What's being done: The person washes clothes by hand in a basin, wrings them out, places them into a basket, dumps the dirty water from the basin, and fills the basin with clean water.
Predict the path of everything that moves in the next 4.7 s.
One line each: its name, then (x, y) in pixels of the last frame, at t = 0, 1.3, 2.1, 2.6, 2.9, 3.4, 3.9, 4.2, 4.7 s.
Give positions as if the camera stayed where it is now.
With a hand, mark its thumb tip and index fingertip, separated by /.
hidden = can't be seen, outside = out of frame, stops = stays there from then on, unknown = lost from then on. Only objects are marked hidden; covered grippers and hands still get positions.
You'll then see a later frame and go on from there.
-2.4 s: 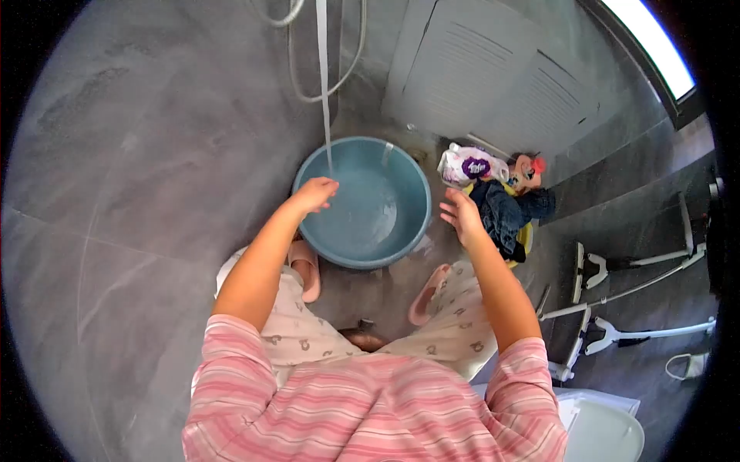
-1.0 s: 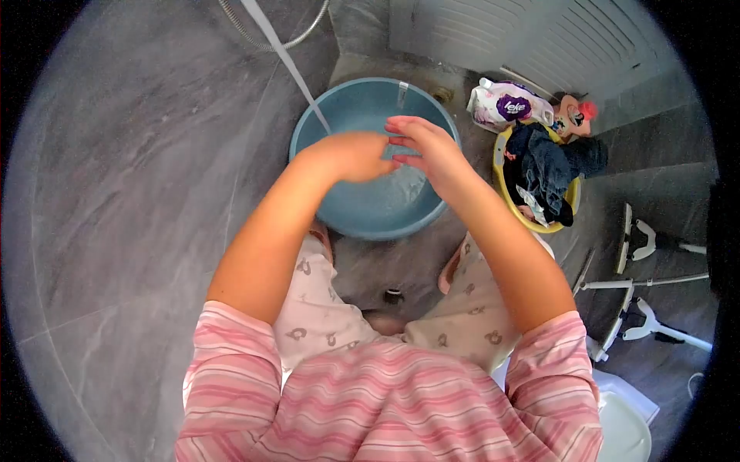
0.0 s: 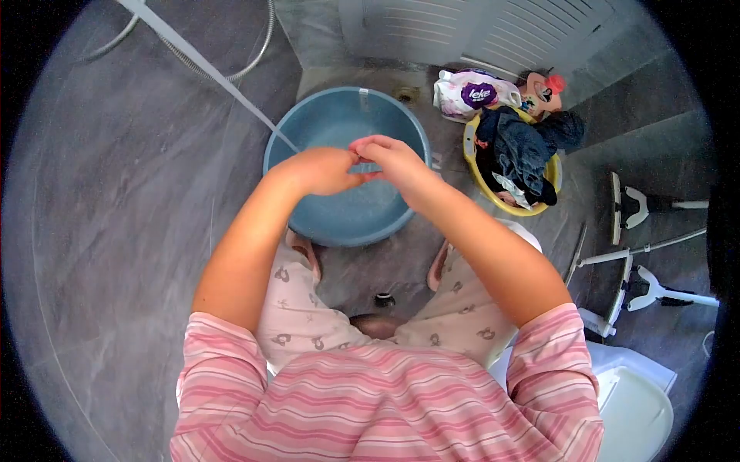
dark blue denim garment: (523, 147) (523, 147) (523, 147) (523, 147) (505, 156) (509, 152) (514, 152) (527, 141) (360, 165)
yellow plastic basin: (512, 163) (527, 164) (523, 164) (516, 164) (498, 174) stops
left hand: (364, 182)/(363, 167) (473, 183)/(482, 174) (474, 177)/(479, 172) (474, 181)/(476, 174) (461, 186)/(456, 182) (488, 170)/(500, 139) (506, 168)/(507, 161) (531, 131)/(524, 117) (322, 133)/(314, 131)
right hand: (360, 145)/(352, 148) (475, 186)/(483, 184) (476, 199)/(481, 198) (479, 198)/(488, 192) (466, 198)/(467, 203) (523, 170)/(537, 176) (540, 148)/(533, 155) (565, 133)/(560, 134) (420, 93)/(399, 76)

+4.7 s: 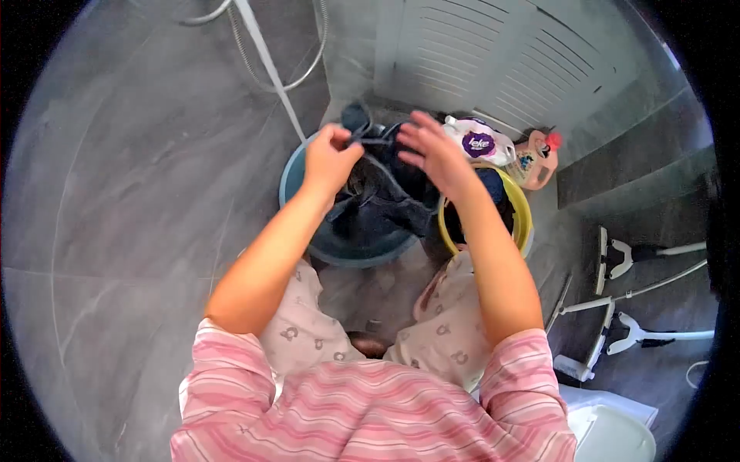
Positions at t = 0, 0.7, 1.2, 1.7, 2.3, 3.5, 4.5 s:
dark blue denim garment: (379, 179) (339, 203) stops
left hand: (359, 144)/(353, 141) (306, 133)/(311, 133) (300, 131)/(305, 135) stops
right hand: (437, 126)/(423, 113) (408, 128)/(399, 128) (398, 128)/(389, 130) stops

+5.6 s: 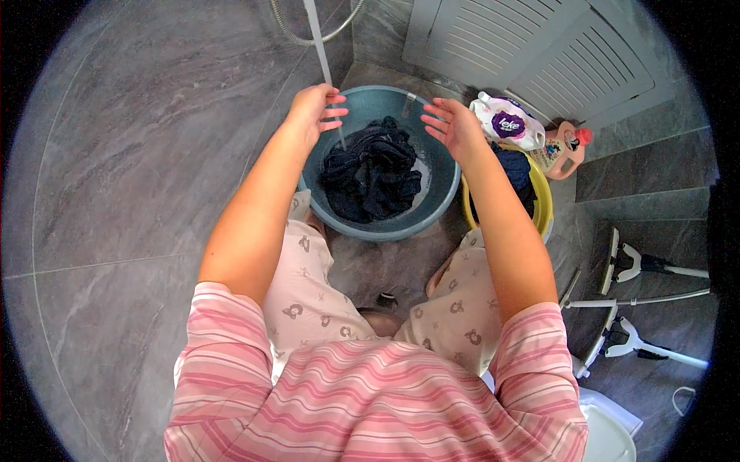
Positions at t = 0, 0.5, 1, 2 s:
dark blue denim garment: (371, 171) (371, 171) (369, 167) (379, 147)
left hand: (332, 87)/(338, 92) (330, 87)/(335, 92) (316, 96)/(316, 99) (368, 106)/(367, 111)
right hand: (443, 99)/(433, 101) (437, 105)/(429, 106) (368, 197)/(376, 177) (458, 105)/(463, 110)

